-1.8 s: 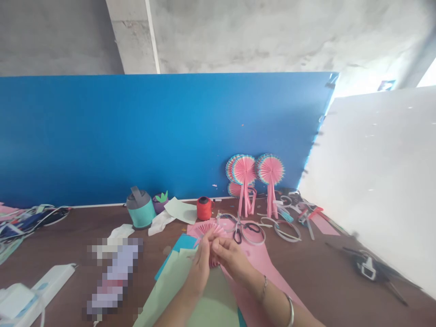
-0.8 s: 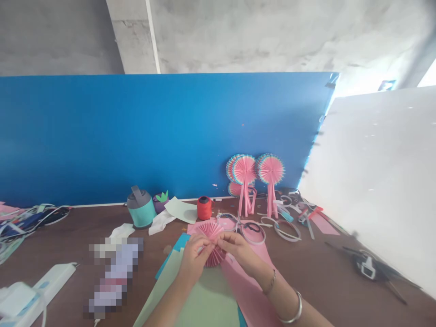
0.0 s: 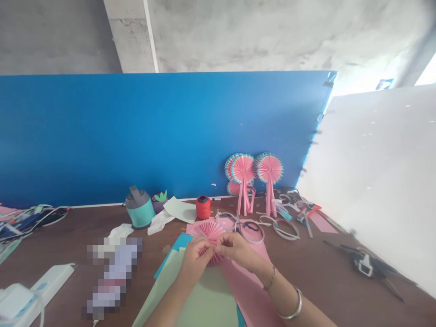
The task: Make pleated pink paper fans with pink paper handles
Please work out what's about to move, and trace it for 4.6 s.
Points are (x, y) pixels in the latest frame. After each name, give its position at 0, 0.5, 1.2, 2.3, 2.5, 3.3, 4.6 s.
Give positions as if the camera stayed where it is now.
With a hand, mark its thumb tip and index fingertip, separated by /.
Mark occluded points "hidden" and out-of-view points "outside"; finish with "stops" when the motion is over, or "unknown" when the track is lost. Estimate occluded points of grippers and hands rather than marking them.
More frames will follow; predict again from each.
left hand: (215, 246)/(213, 256) (213, 242)/(212, 250) (217, 252)/(212, 257) (214, 240)/(213, 248) (213, 240)/(215, 244) (214, 240)/(213, 247) (212, 242)/(214, 251)
right hand: (214, 249)/(220, 255) (215, 247)/(217, 254) (215, 252)/(214, 259) (213, 240)/(216, 247) (216, 236)/(219, 245) (214, 238)/(217, 249) (211, 245)/(215, 264)

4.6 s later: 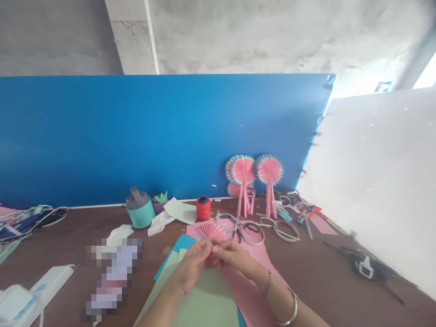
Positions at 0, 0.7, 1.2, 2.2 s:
pleated pink paper fan: (211, 243) (204, 246) (201, 240) (200, 239)
left hand: (212, 244)/(215, 252) (203, 239)/(199, 242) (201, 235)/(201, 233) (199, 233)/(198, 229)
right hand: (211, 246)/(216, 266) (224, 247)/(218, 240) (225, 230)/(223, 232) (234, 234)/(228, 234)

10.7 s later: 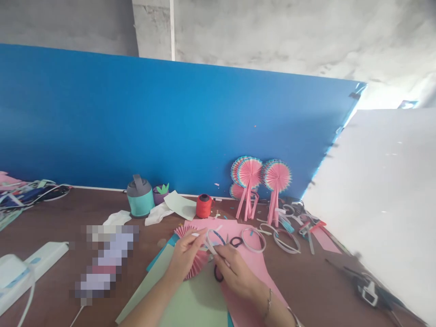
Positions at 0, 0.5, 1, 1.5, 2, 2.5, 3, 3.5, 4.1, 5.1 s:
thin white tape roll: (216, 243) (222, 239) (215, 244) (217, 248) (219, 252) (219, 252) (218, 251) (218, 243) (242, 218) (227, 226)
strip of white double-sided tape: (202, 239) (207, 254) (202, 238) (202, 239) (207, 241) (210, 242) (209, 243) (210, 243) (202, 231) (207, 243)
left hand: (205, 236)/(210, 238) (207, 252)/(216, 247) (198, 232)/(204, 230) (201, 234)/(205, 233) (199, 231)/(204, 230) (201, 233)/(207, 233) (203, 234)/(208, 231) (203, 239)/(209, 234) (193, 227)/(200, 222) (194, 242)/(185, 221)
right hand: (216, 255)/(220, 270) (216, 250)/(213, 244) (218, 250)/(212, 255) (215, 247)/(218, 266) (219, 249)/(217, 263) (223, 247)/(228, 266) (217, 249)/(225, 268) (219, 246)/(215, 258) (230, 233)/(230, 221) (218, 245)/(217, 251)

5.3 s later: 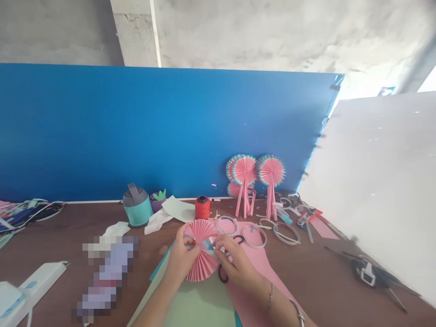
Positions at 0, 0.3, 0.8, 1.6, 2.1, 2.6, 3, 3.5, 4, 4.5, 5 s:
pleated pink paper fan: (200, 250) (203, 266) (206, 264) (206, 266) (206, 265) (203, 260) (204, 261) (206, 261) (204, 253) (206, 255) (202, 276)
strip of white double-sided tape: (211, 248) (213, 250) (213, 258) (213, 263) (215, 260) (213, 254) (213, 255) (213, 256) (212, 247) (213, 247) (210, 258)
left hand: (199, 242)/(189, 225) (207, 256)/(207, 250) (210, 266)/(218, 256) (216, 263)/(217, 266) (213, 262)/(214, 269) (209, 259)/(211, 262) (210, 260)/(210, 268) (209, 260)/(210, 268) (207, 252)/(208, 249) (211, 254)/(209, 241) (214, 254)/(212, 237)
right hand: (220, 251)/(217, 255) (222, 251)/(218, 256) (224, 259)/(221, 264) (225, 261)/(221, 265) (229, 256)/(227, 260) (232, 258)/(221, 248) (228, 256)/(220, 253) (231, 258)/(224, 260) (228, 249)/(223, 238) (223, 245)/(224, 243) (222, 245)/(221, 250)

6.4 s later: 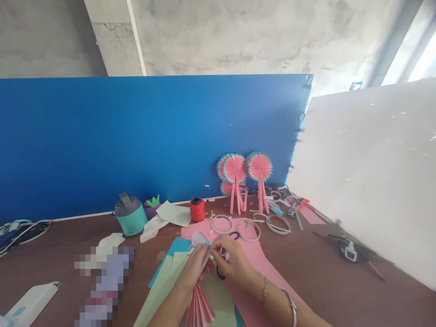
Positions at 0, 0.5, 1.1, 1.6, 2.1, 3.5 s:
strip of white double-sided tape: (206, 261) (207, 262) (203, 265) (206, 269) (205, 269) (207, 265)
right hand: (215, 251)/(214, 255) (215, 249)/(214, 253) (214, 260)/(210, 267) (213, 258)/(214, 259) (209, 255)/(214, 254) (212, 254)/(212, 254)

